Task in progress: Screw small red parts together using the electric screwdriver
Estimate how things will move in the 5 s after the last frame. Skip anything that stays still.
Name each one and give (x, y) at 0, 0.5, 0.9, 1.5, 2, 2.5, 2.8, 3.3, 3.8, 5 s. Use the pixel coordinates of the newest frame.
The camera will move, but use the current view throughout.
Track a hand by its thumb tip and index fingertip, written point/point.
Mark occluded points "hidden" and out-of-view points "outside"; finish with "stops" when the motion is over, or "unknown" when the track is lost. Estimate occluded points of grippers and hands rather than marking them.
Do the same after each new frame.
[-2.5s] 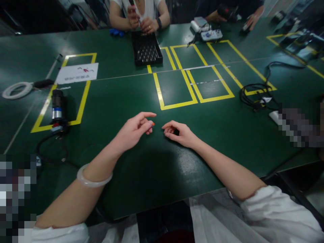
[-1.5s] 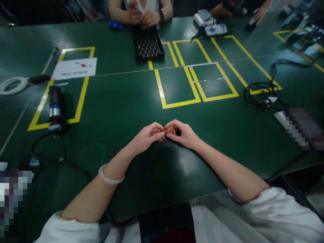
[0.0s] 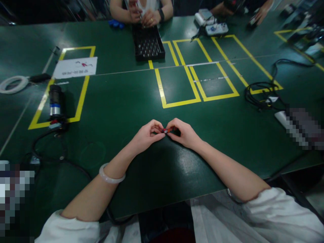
black electric screwdriver with blue band: (56, 106) (56, 106) (56, 106) (56, 106) (54, 107) (101, 108) (141, 111) (161, 113) (161, 112) (70, 104)
small red and orange part: (166, 131) (166, 132) (166, 132) (167, 130) (167, 131) (166, 129) (168, 128) (167, 129) (167, 128) (75, 121)
left hand: (166, 136)/(163, 130) (166, 136)/(164, 131) (166, 136)/(163, 131) (116, 118)/(113, 108) (70, 126)/(55, 118) (117, 128)/(106, 115) (149, 134)/(141, 115) (165, 138)/(160, 117) (167, 133)/(160, 116) (83, 117)/(69, 115)

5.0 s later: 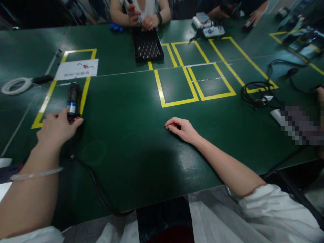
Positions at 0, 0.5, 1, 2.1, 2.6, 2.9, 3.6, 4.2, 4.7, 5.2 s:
black electric screwdriver with blue band: (73, 103) (61, 102) (59, 104) (59, 104) (59, 104) (59, 104) (59, 104) (59, 104) hidden hidden
small red and orange part: (76, 119) (72, 117) (68, 113) (163, 130) (163, 130) (163, 129) (164, 127) (162, 123) stops
left hand: (85, 116)/(71, 114) (79, 117)/(66, 112) (79, 114)/(70, 115) (162, 129)/(162, 131) (165, 134)/(161, 129) (164, 133)/(161, 129) (161, 128)/(161, 124) (129, 114)/(129, 107) unknown
right hand: (169, 127)/(165, 127) (169, 128)/(165, 127) (168, 128)/(165, 128) (164, 135)/(163, 130) (164, 131)/(164, 130) (165, 133)/(164, 127) (165, 131)/(165, 127) (161, 124)/(166, 121) (163, 124)/(166, 121) (163, 126)/(165, 123)

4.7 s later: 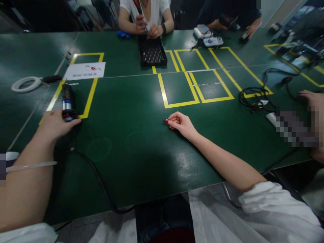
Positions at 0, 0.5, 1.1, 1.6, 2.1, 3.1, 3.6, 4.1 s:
black electric screwdriver with blue band: hidden hidden (161, 107) (162, 106) (163, 106) (100, 103) (73, 100) (72, 101)
small red and orange part: (167, 122) (166, 122) (169, 121) (168, 123) (167, 121) (101, 117) (75, 115) (119, 107)
right hand: (167, 122)/(170, 120) (167, 125)/(168, 121) (170, 124)/(170, 121) (169, 125)/(167, 124) (171, 124)/(167, 122) (172, 126)/(168, 122) stops

